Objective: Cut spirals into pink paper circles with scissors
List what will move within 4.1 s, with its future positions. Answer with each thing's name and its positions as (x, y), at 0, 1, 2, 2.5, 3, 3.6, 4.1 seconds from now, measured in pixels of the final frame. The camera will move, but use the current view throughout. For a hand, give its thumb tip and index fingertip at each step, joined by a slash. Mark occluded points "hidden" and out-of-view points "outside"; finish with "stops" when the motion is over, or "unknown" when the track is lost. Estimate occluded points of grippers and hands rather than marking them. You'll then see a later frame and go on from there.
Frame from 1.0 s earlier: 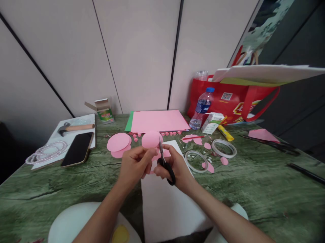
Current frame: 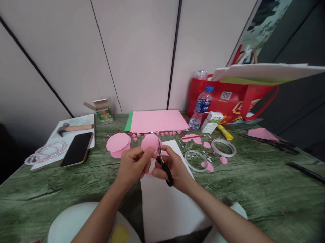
black-handled scissors: (162, 161) (160, 163) (162, 161) (162, 161) (163, 160) (168, 157) (175, 147)
pink paper spiral: (150, 143) (149, 143) (152, 146) (151, 146) (149, 147) (152, 154) (149, 165)
left hand: (154, 149)/(154, 160) (148, 144)/(145, 158) (150, 150)/(147, 161) (147, 146)/(147, 157) (146, 146)/(141, 160) (150, 152)/(146, 163) (152, 151)/(149, 161)
right hand: (150, 175)/(155, 152) (148, 175)/(153, 156) (151, 175)/(155, 155) (150, 173)/(155, 153) (153, 165)/(155, 153) (159, 165)/(161, 153) (164, 153)/(166, 145)

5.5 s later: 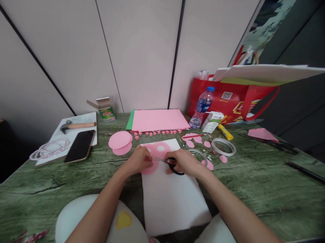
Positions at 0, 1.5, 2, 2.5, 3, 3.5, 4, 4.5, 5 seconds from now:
black-handled scissors: (169, 163) (176, 150) (175, 151) (179, 144) (164, 156) stops
pink paper circle: (120, 140) (121, 139) (121, 123) (164, 138) (149, 129) (150, 134) stops
left hand: (151, 163)/(153, 165) (123, 148)/(122, 143) (119, 130)/(121, 129) (160, 147)/(159, 151) (153, 140)/(154, 150) (157, 145)/(155, 155) (157, 145)/(153, 158) (158, 146)/(153, 156) (159, 146)/(154, 156)
right hand: (169, 173)/(168, 165) (168, 148)/(170, 147) (165, 150)/(167, 147) (167, 147)/(171, 140) (154, 167)/(157, 154) (157, 164)/(161, 153) (156, 163)/(161, 155) (154, 165)/(160, 153) (155, 165)/(161, 154)

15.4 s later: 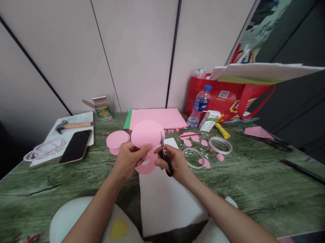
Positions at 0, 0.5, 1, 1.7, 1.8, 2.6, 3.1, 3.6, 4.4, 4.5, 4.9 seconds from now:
left hand: (152, 147)/(143, 158) (150, 144)/(149, 152) (154, 149)/(148, 159) (154, 149)/(146, 160) (154, 149)/(146, 160) (153, 147)/(147, 158) (154, 150)/(146, 159) (153, 148)/(145, 157) (152, 145)/(150, 152) (152, 146)/(150, 153) (152, 147)/(146, 158)
right hand: (153, 161)/(156, 155) (152, 162)/(155, 157) (150, 169)/(157, 148) (150, 167)/(158, 149) (151, 166)/(158, 149) (150, 166)/(157, 149) (151, 166)/(158, 146) (152, 165)/(158, 146) (150, 165)/(157, 148) (151, 165)/(157, 148) (149, 167)/(156, 148)

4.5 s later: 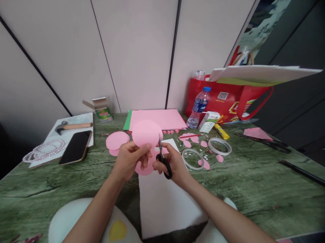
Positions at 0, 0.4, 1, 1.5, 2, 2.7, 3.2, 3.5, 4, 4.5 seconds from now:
left hand: (151, 146)/(150, 153) (152, 147)/(146, 159) (152, 149)/(144, 160) (151, 148)/(145, 157) (149, 147)/(145, 156) (152, 150)/(143, 161) (152, 149)/(144, 159) (151, 149)/(143, 158) (149, 147)/(143, 156) (151, 148)/(145, 158)

